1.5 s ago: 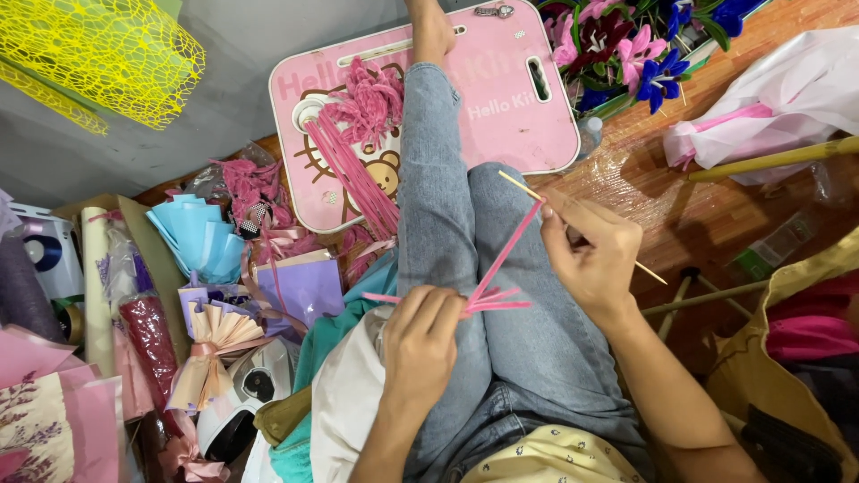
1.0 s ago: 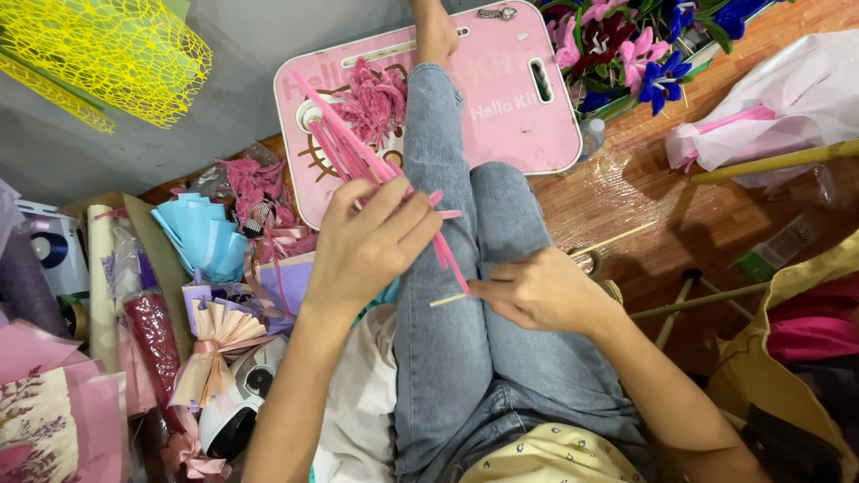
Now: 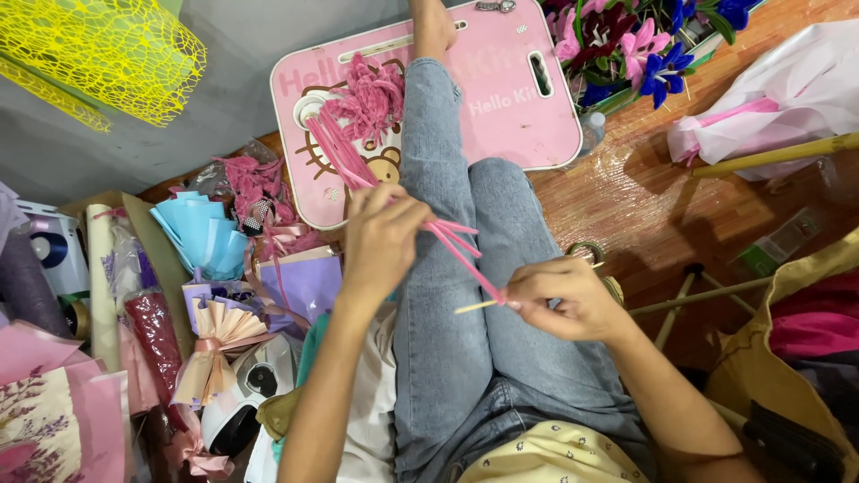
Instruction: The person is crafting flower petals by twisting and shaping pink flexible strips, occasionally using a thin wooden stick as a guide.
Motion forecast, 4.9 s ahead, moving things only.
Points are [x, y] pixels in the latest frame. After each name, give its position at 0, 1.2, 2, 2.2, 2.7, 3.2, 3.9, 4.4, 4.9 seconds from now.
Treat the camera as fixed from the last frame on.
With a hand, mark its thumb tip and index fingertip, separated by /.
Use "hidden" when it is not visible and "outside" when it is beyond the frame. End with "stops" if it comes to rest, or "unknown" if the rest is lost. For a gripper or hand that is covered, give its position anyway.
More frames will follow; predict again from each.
pink pipe cleaner bundle: [429, 224] [469, 210] [483, 200] [505, 241] [485, 197] [492, 201] [495, 194] [509, 223] [509, 198]
thin wooden stick: [537, 286] [580, 281] [598, 292] [616, 267] [599, 290] [620, 288] [594, 274] [608, 263] [610, 284]
left hand: [419, 211]/[428, 225] [474, 197]/[470, 212] [503, 207]/[498, 221] [499, 234]/[499, 243] [507, 213]/[504, 224] [498, 210]/[504, 210] [498, 187]/[501, 197] [511, 222]/[506, 230] [518, 215]/[520, 219]
right hand: [509, 302]/[500, 305] [528, 289]/[528, 287] [541, 307]/[544, 313] [594, 263]/[596, 265] [543, 299]/[537, 299] [548, 253]/[550, 249] [554, 239]/[555, 235] [577, 250]/[582, 246] [539, 267]/[540, 264]

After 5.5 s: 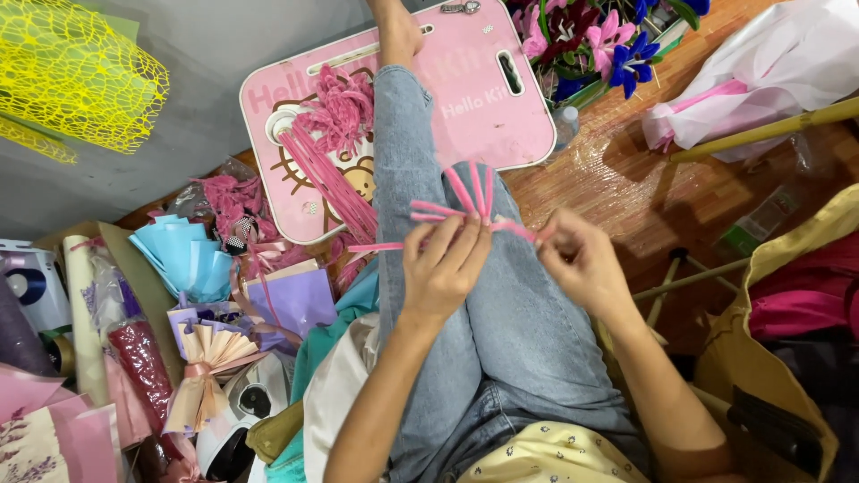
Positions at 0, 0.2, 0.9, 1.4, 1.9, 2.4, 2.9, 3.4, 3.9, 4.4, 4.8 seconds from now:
pink pipe cleaner bundle: [479, 219] [493, 217] [491, 204] [490, 210] [491, 209] [498, 207] [479, 203] [496, 264] [491, 267] [475, 249] [480, 231]
thin wooden stick: [570, 258] [590, 282] [602, 285] [576, 298] [571, 276] [562, 296] [554, 313] [585, 267] [584, 270] [579, 256] [565, 266]
left hand: [484, 223]/[490, 225] [502, 233]/[506, 234] [503, 226]/[504, 230] [496, 220]/[506, 221] [500, 226]/[498, 238] [506, 206]/[506, 220] [493, 225]/[493, 229] [502, 270]/[494, 260] [493, 273]/[484, 266] [478, 252]/[472, 252] [483, 226]/[478, 231]
right hand: [539, 248]/[535, 240] [537, 283]/[538, 285] [535, 265]/[539, 260] [556, 243]/[557, 238] [529, 275]/[530, 270] [553, 251]/[551, 243] [518, 254]/[516, 253] [546, 270]/[546, 270] [537, 269]/[536, 272] [522, 257]/[517, 258] [527, 254]/[518, 257]

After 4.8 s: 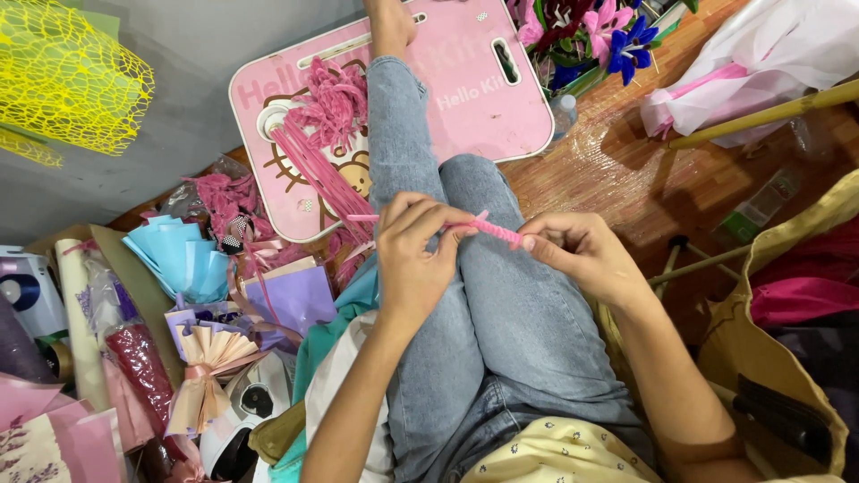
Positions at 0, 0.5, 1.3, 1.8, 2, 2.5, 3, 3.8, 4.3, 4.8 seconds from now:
pink pipe cleaner bundle: [476, 224] [436, 209] [478, 259] [455, 245] [522, 286] [528, 277] [492, 240] [460, 228] [434, 219] [424, 212]
thin wooden stick: [564, 258] [591, 260] [579, 259] [576, 235] [612, 203] [645, 193] [627, 232] [602, 217] [621, 208] [574, 241]
left hand: [479, 219]/[474, 224] [438, 205]/[438, 212] [479, 253]/[477, 254] [429, 230]/[433, 238] [503, 285]/[519, 290] [528, 291]/[520, 292] [461, 237]/[460, 245] [440, 216]/[443, 227] [415, 212]/[405, 202] [422, 215]/[378, 200]
right hand: [525, 246]/[515, 249] [537, 242]/[538, 263] [527, 258]/[525, 263] [569, 224]/[568, 237] [602, 183]/[618, 185] [644, 162]/[661, 171] [651, 194]/[651, 203] [623, 180]/[622, 186] [622, 178]/[600, 157] [542, 231]/[530, 227]

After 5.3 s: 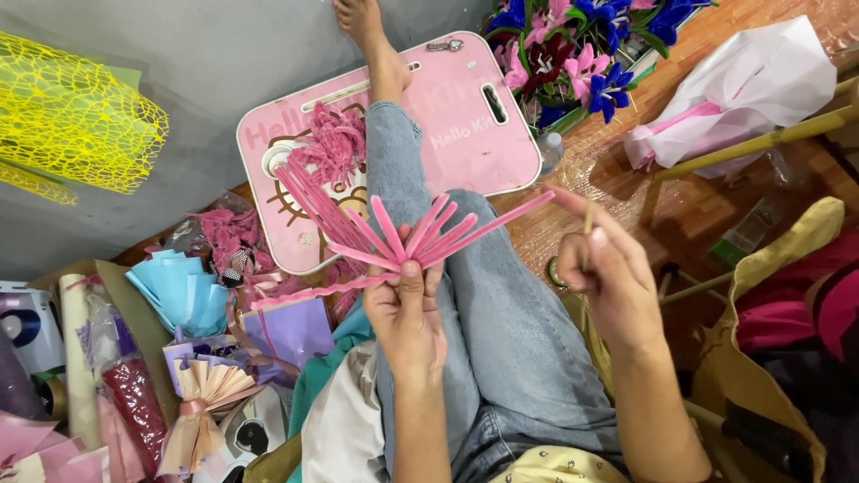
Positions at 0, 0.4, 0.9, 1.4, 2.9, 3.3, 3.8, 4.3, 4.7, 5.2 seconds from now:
pink pipe cleaner bundle: [409, 255] [411, 258] [422, 255] [410, 254] [450, 225] [447, 243] [432, 209] [495, 272] [468, 232] [479, 224]
thin wooden stick: [588, 241] [556, 223] [567, 217] [579, 224] [550, 268] [569, 210] [543, 297] [574, 225] [578, 288] [566, 280]
left hand: [413, 261]/[395, 232] [412, 264]/[399, 235] [424, 263]/[418, 237] [409, 262]/[400, 234] [441, 221]/[451, 254] [450, 240]/[435, 238] [447, 203]/[436, 195] [494, 259]/[506, 273] [475, 229]/[472, 216] [486, 223]/[481, 230]
right hand: [595, 237]/[554, 189] [561, 218]/[533, 191] [572, 208]/[550, 186] [579, 211]/[557, 173] [490, 288]/[499, 296] [568, 212]/[550, 203] [525, 303]/[501, 310] [551, 223]/[543, 206] [557, 303]/[549, 316] [530, 286]/[499, 286]

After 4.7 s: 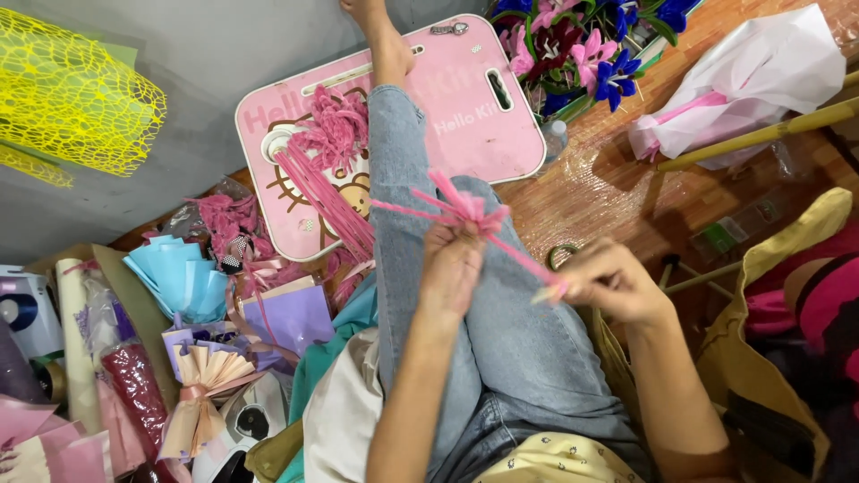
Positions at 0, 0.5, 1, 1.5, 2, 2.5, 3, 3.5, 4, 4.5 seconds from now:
pink pipe cleaner bundle: [472, 221] [484, 214] [506, 248] [494, 246] [500, 227] [507, 233] [513, 268] [498, 244] [517, 244] [489, 244]
thin wooden stick: [584, 279] [570, 271] [582, 215] [592, 245] [576, 291] [608, 281] [602, 256] [589, 281] [631, 285] [581, 261]
left hand: [480, 219]/[477, 205] [491, 213]/[486, 220] [524, 244]/[524, 247] [513, 244]/[505, 243] [515, 228]/[517, 222] [518, 237]/[514, 236] [521, 263]/[523, 267] [518, 254]/[510, 247] [516, 235]/[523, 245] [505, 237]/[493, 240]
right hand: [563, 295]/[554, 307] [534, 278]/[503, 277] [568, 219]/[560, 199] [589, 250]/[571, 254] [564, 293]/[540, 293] [559, 288]/[547, 278] [582, 249]/[562, 237] [566, 278]/[545, 280] [570, 278]/[549, 267] [565, 260]/[540, 251]

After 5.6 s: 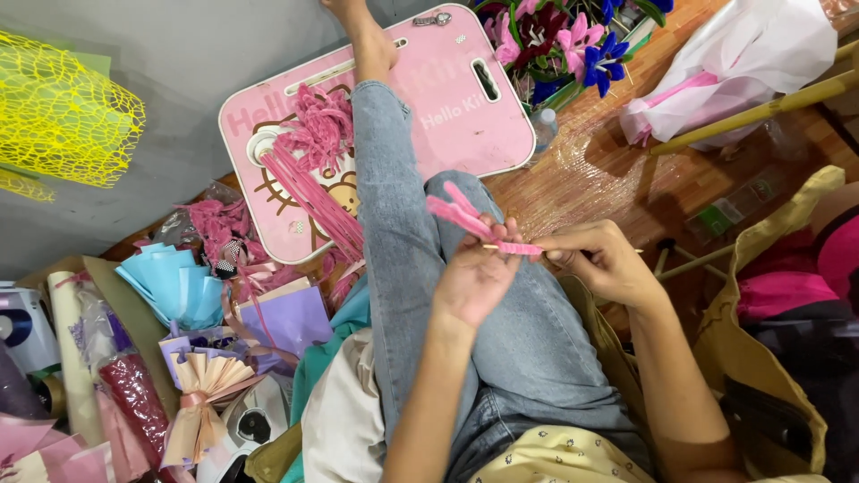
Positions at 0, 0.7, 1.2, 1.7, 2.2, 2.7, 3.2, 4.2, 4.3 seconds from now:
pink pipe cleaner bundle: [483, 231] [464, 242] [474, 255] [472, 241] [465, 236] [425, 222] [407, 226] [452, 254] [451, 256]
thin wooden stick: [564, 251] [543, 303] [553, 323] [564, 270] [576, 264] [611, 236] [488, 356] [496, 388] [496, 388]
left hand: [495, 242]/[487, 220] [466, 241]/[474, 241] [456, 239]/[470, 238] [477, 247]/[476, 245] [483, 235]/[470, 246] [418, 227]/[422, 235] [416, 229]/[431, 237] [459, 260]/[461, 268] [458, 261]/[461, 268]
right hand: [546, 250]/[527, 245] [519, 267]/[495, 266] [506, 279]/[487, 273] [509, 272]/[502, 267] [515, 257]/[531, 258] [539, 232]/[560, 237] [462, 364]/[455, 368] [518, 271]/[518, 256] [514, 276]/[516, 262]

